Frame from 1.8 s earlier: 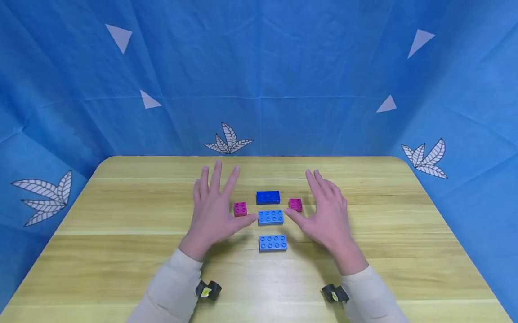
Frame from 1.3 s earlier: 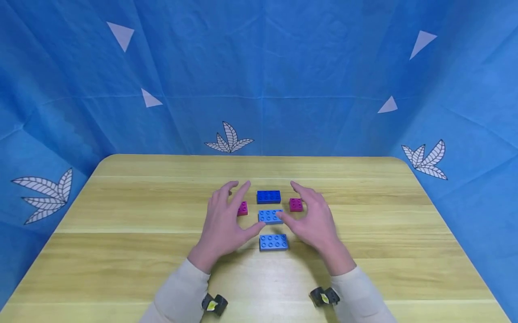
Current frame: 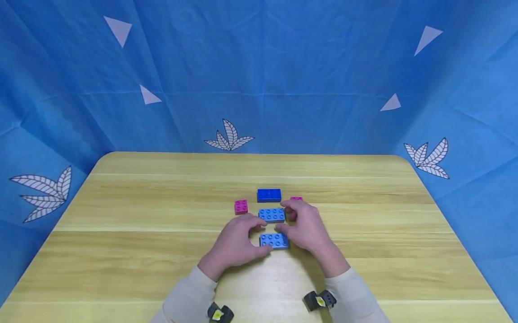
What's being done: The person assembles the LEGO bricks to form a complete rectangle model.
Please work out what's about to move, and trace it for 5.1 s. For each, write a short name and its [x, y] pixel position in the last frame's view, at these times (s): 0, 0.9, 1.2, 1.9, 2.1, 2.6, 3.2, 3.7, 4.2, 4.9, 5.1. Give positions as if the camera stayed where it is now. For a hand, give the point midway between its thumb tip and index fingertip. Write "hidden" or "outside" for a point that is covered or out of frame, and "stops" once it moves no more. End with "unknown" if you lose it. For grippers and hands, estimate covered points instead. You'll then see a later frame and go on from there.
light blue 2x4 brick: [274, 241] [273, 242] [270, 241] [261, 238] [260, 237] [256, 231] [257, 227] stops
light blue 2x4 brick: [272, 215] [271, 216] [272, 217] [278, 219] [280, 219] [284, 223] stops
left hand: [271, 235] [271, 242] [268, 242] [259, 238] [258, 236] [254, 231] [255, 226] stops
right hand: [280, 214] [280, 215] [281, 216] [287, 218] [289, 219] [293, 222] [294, 224] [293, 224] [293, 224] [292, 219] [291, 211]

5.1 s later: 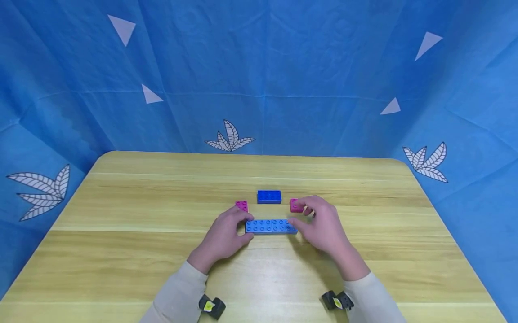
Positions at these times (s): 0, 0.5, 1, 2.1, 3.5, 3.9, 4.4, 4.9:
dark blue 2x4 brick: [270, 196] [270, 196] [270, 196] [269, 196] [272, 194] [273, 196] [274, 206] [273, 217]
right hand: [291, 212] [286, 201] [281, 195] [277, 196] [280, 194] [281, 197] [282, 206] [282, 216]

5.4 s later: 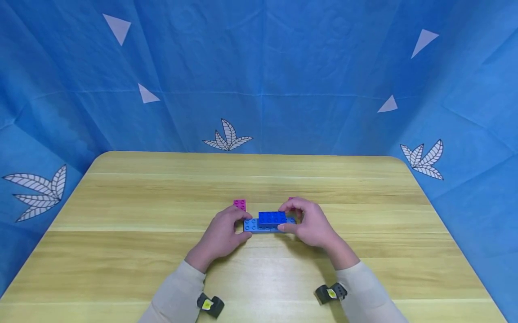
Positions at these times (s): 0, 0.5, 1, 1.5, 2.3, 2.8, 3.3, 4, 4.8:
left hand: [254, 225] [254, 226] [254, 224] [262, 219] [264, 222] [264, 222] [264, 223] [261, 223] [255, 225]

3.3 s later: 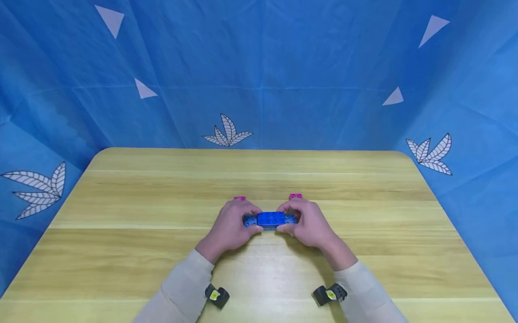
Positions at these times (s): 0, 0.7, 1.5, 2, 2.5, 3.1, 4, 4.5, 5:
pink 2x2 brick: [296, 196] [296, 196] [296, 196] [296, 196] [296, 196] [295, 201] [294, 206] [291, 214] [291, 218]
left hand: [264, 220] [261, 220] [255, 222] stops
right hand: [279, 221] [279, 221] [279, 220] [295, 203] [297, 200] [296, 200] [295, 207] [293, 215] [291, 219]

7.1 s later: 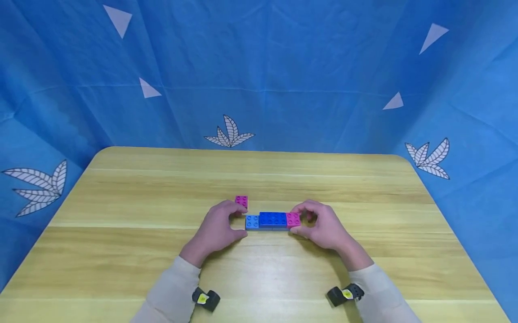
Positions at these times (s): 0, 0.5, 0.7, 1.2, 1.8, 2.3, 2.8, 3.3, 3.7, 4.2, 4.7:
pink 2x2 brick: [241, 202] [241, 202] [241, 202] [241, 202] [241, 203] [245, 206] [251, 215] [252, 219] stops
left hand: [249, 222] [237, 208] [236, 204] [240, 202] [243, 202] [246, 207] [253, 216] [254, 219] [255, 220] stops

